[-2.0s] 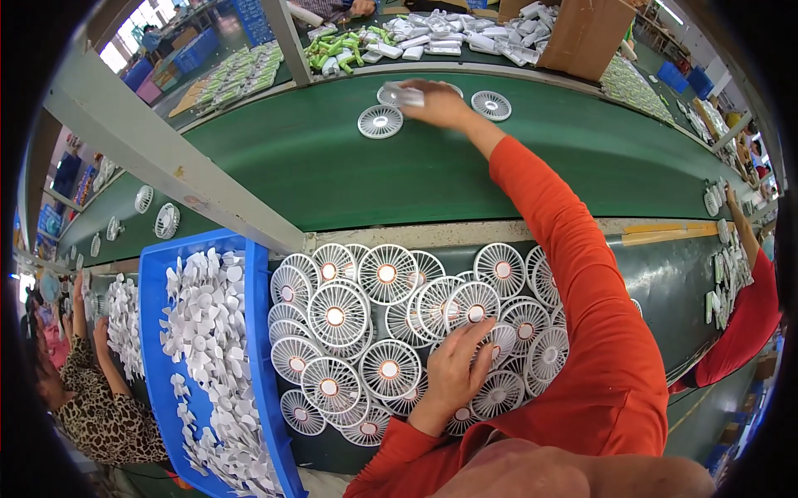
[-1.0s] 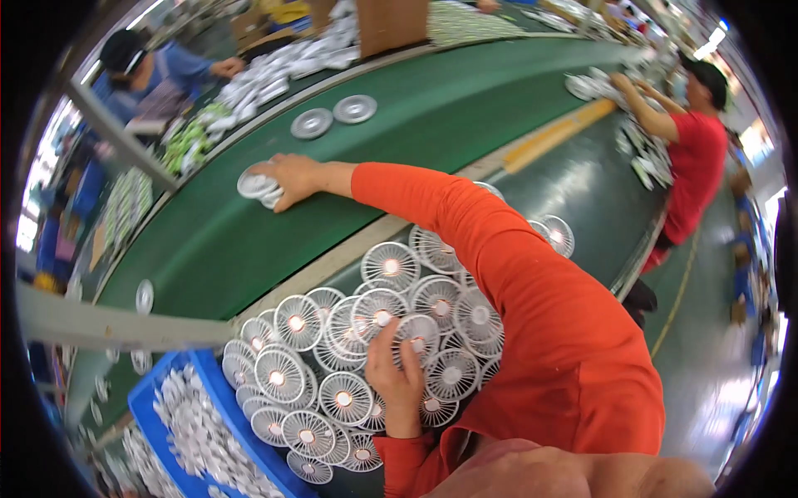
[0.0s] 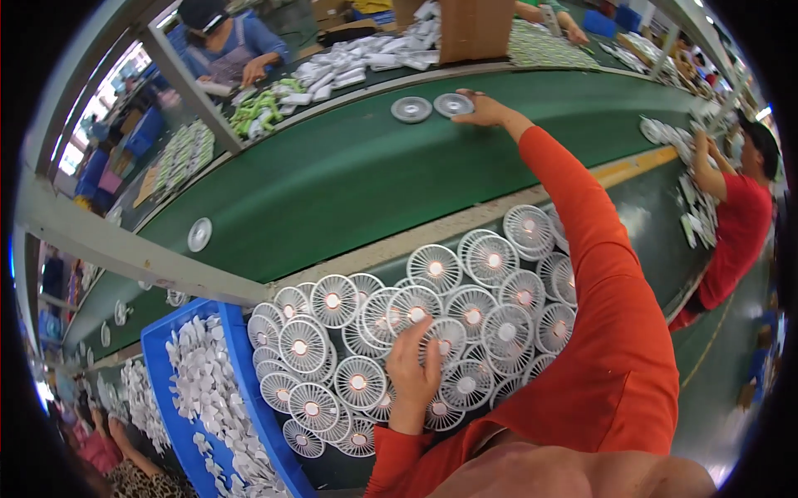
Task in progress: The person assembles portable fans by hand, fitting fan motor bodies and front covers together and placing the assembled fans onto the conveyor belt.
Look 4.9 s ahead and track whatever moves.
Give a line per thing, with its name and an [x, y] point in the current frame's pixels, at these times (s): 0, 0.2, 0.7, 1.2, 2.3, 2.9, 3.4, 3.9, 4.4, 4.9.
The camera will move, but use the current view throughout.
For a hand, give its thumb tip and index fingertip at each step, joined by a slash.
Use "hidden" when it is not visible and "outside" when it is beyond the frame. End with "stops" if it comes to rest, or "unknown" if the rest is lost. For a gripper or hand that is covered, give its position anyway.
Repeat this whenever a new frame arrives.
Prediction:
white fan motor body: [177, 296] [177, 296] [177, 296] [177, 296] [177, 296] [177, 296] [177, 296] [177, 296] [275, 234] [360, 216]
white round fan cover: [443, 341] [452, 354] [436, 359] [408, 322] [368, 310] [361, 300] [427, 311] [440, 281] [449, 278] [467, 240]
white round fan cover: [453, 106] [447, 105] [418, 113] [564, 216] hidden hidden hidden hidden hidden hidden
white round fan cover: [411, 110] [411, 110] [417, 118] [564, 224] hidden hidden hidden hidden hidden hidden
left hand: [432, 341]/[426, 321] [433, 345]/[426, 324] [424, 346]/[419, 326] [421, 332]/[414, 312] [404, 324]/[397, 301] [398, 324]/[390, 302] [455, 338]/[441, 310] [451, 291]/[443, 252] [268, 240]/[252, 227] [336, 210]/[326, 211]
right hand: [450, 122]/[455, 92] [435, 110]/[450, 91] [406, 133]/[406, 115] [555, 240]/[557, 204] [528, 410]/[524, 381] [468, 406]/[462, 376] [477, 381]/[467, 338] [465, 337]/[452, 277] [460, 328]/[446, 276] [474, 312]/[463, 259]

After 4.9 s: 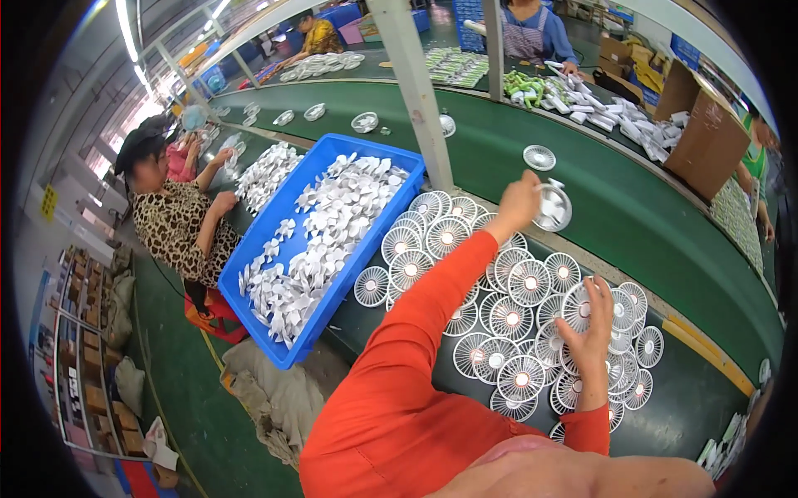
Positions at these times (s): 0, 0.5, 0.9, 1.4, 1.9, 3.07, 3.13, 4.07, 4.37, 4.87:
white fan motor body: [551, 207] [582, 285] [573, 264] [542, 231] [656, 270] stops
white fan motor body: [445, 126] [445, 126] [445, 126] [445, 126] [445, 126] [557, 204] [556, 220] [551, 228] [540, 225] [541, 230]
white round fan cover: [582, 308] [599, 283] [587, 265] [547, 233] [659, 268] stops
white round fan cover: [539, 157] [539, 157] [539, 157] [539, 157] [539, 157] [592, 207] [584, 218] [559, 228] [545, 229] [545, 232]
left hand: [539, 191]/[533, 186] [567, 247]/[592, 251] [552, 241]/[567, 234] [545, 242]/[535, 214] [554, 243]/[550, 205] [535, 166]/[555, 177] [537, 175]/[563, 191] [525, 211]/[534, 195] [560, 244]/[553, 220] [560, 232]/[558, 216]
right hand: [560, 325]/[587, 282] [559, 303]/[582, 259] [545, 290]/[573, 236] [554, 233]/[553, 213] [598, 214]/[609, 192] [587, 198]/[582, 191] [576, 208]/[576, 196] [535, 235]/[545, 195] [564, 219]/[540, 210] [561, 223]/[556, 212]

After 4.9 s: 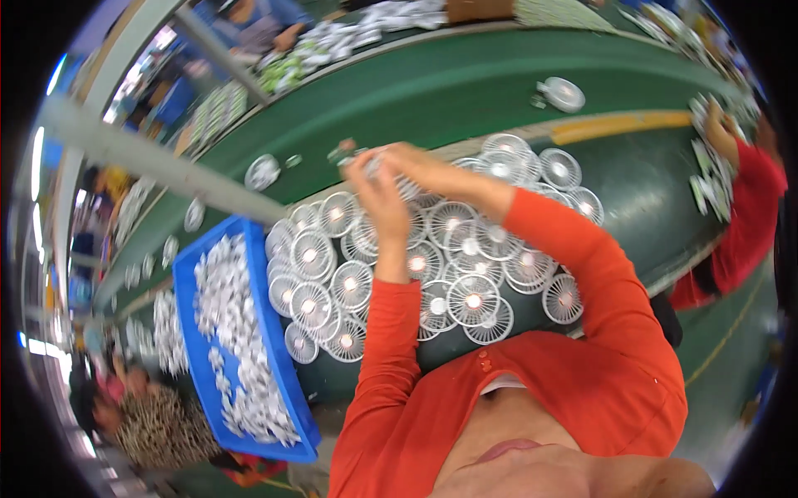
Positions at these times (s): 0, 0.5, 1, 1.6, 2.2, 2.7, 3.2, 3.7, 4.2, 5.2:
white fan motor body: [380, 172] [596, 92] stops
white fan motor body: [262, 172] [256, 180] [314, 153] [394, 183] [381, 186] [501, 96] [549, 86] stops
white fan motor body: [194, 214] [194, 214] [194, 214] [194, 214] [194, 214] [194, 214] [194, 214] [194, 214] [194, 214] [262, 166]
white round fan cover: [385, 169] [597, 90] stops
white round fan cover: [503, 169] [503, 169] [491, 171] [401, 178] [383, 182] [501, 93] [550, 83] stops
left hand: [383, 166]/[371, 154] [284, 161]/[285, 142] [291, 153]/[286, 155] [350, 168]/[380, 150] [350, 188]/[339, 171] [415, 188]/[403, 178] [417, 194]/[406, 184] [414, 191]/[403, 184] [414, 190]/[402, 182] [300, 145]/[275, 146]
right hand: [380, 156]/[373, 150] [497, 179]/[485, 141] [491, 187]/[484, 169] [402, 183]/[382, 152] [363, 186]/[346, 156] [473, 139]/[477, 100] [478, 172]/[481, 145] [478, 168]/[482, 140] [476, 167]/[480, 143] [500, 166]/[501, 141]

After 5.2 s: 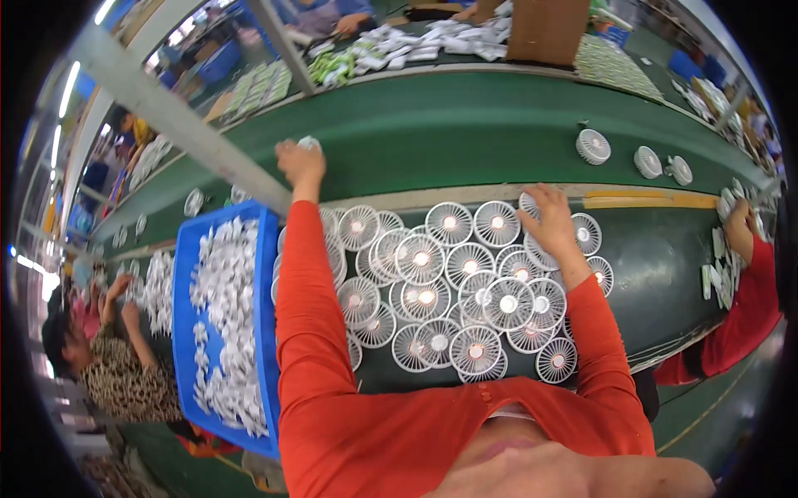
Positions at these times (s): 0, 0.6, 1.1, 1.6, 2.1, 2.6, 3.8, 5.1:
white fan motor body: [308, 149] [393, 143] [461, 210] [457, 235] [461, 228] [562, 159] [622, 156] [622, 156]
white fan motor body: [238, 194] [238, 194] [238, 194] [238, 194] [238, 194] [238, 194] [450, 233] [639, 144]
white round fan cover: [534, 205] [547, 205] [483, 218] [464, 234] [472, 229] [564, 156] [623, 154] [623, 154]
white round fan cover: [496, 223] [496, 223] [496, 223] [496, 223] [496, 223] [496, 223] [463, 218] [641, 143]
left hand: [348, 139]/[323, 132] [377, 151]/[369, 139] [447, 194]/[461, 177] [427, 198]/[458, 192] [402, 207]/[423, 186] [359, 155]/[333, 137] [430, 186]/[451, 179] [322, 158]/[309, 136]
right hand: [536, 216]/[543, 192] [532, 215]/[542, 188] [476, 235]/[473, 182] [443, 258]/[435, 203] [424, 224]/[420, 186] [539, 177]/[544, 147] [459, 250]/[446, 196] [493, 218]/[487, 182]

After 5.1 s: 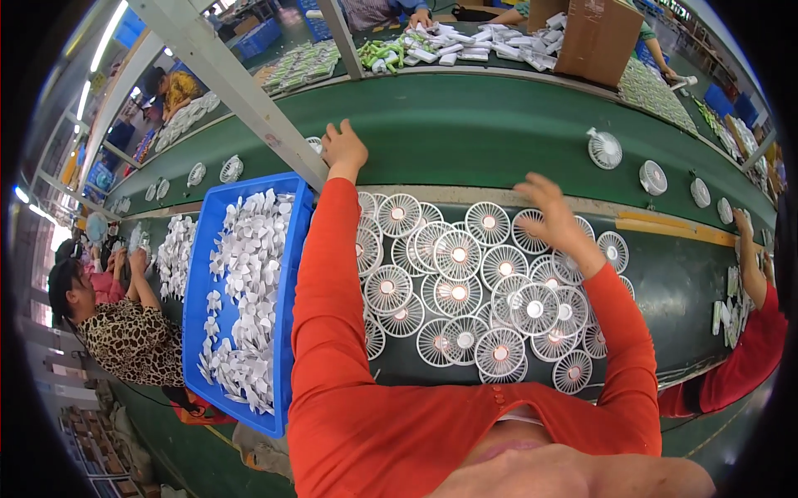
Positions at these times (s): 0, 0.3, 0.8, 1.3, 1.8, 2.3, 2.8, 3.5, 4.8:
white fan motor body: [314, 147] [314, 147] [376, 160] [467, 191] [495, 223] [509, 229] [565, 168] [670, 184] [670, 184]
white round fan cover: [532, 230] [532, 230] [535, 231] [522, 207] [498, 219] [507, 219] [564, 166] [672, 182] [672, 182]
white round fan cover: hidden hidden hidden hidden hidden [536, 235] [536, 235] [534, 234] [531, 214]
left hand: [353, 145]/[341, 123] [349, 147]/[345, 146] [367, 143]/[361, 140] [431, 169]/[445, 164] [439, 182]/[469, 178] [455, 205]/[453, 188] [504, 231]/[502, 213] stops
right hand: [521, 224]/[519, 188] [503, 267]/[491, 225] [504, 270]/[503, 242] [521, 202]/[521, 176] [481, 238]/[485, 181] [476, 216]/[468, 178] [529, 187]/[539, 162] [504, 234]/[509, 211] [523, 224]/[524, 198]

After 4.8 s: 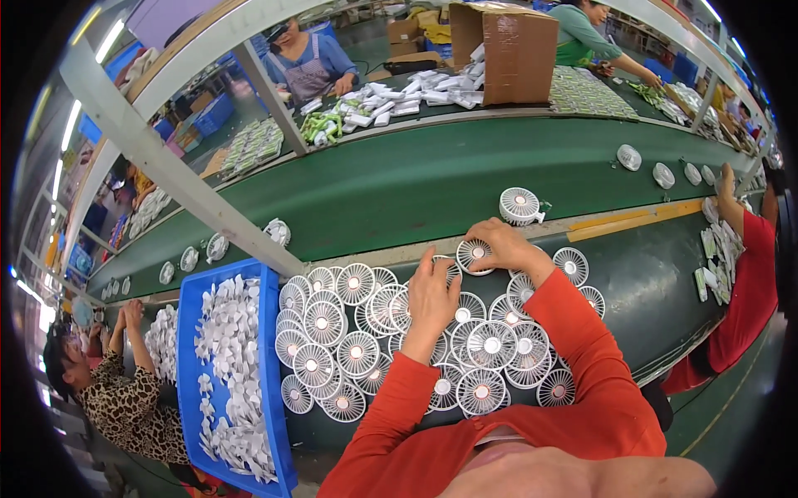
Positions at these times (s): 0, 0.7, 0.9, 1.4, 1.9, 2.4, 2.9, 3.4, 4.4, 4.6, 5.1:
white fan motor body: [277, 233] [277, 233] [277, 233] [299, 234] [340, 220] [381, 274] [368, 300] [391, 256] [518, 193] stops
white round fan cover: [475, 255] [501, 215] [477, 237] [482, 239] [481, 236] [409, 271] [391, 287] [401, 249] [518, 189] stops
white round fan cover: hidden hidden hidden hidden hidden [525, 268] [525, 268] [525, 268] [525, 268] [525, 268] [490, 240]
left hand: [455, 279]/[448, 262] [456, 278]/[450, 264] [456, 274]/[450, 261] [333, 217]/[321, 208] [322, 215]/[318, 216] [381, 238]/[387, 230] [375, 253]/[391, 232] [420, 256]/[391, 233] [445, 291]/[440, 270] [455, 289]/[450, 270] [452, 278]/[443, 254]
right hand: [474, 264]/[470, 239] [498, 236]/[497, 200] [479, 258]/[474, 222] [474, 252]/[475, 223] [474, 253]/[472, 223] [422, 283]/[407, 230] [407, 296]/[395, 241] [422, 235]/[419, 209] [499, 275]/[500, 251] [505, 271]/[511, 251] [497, 232]/[507, 230]

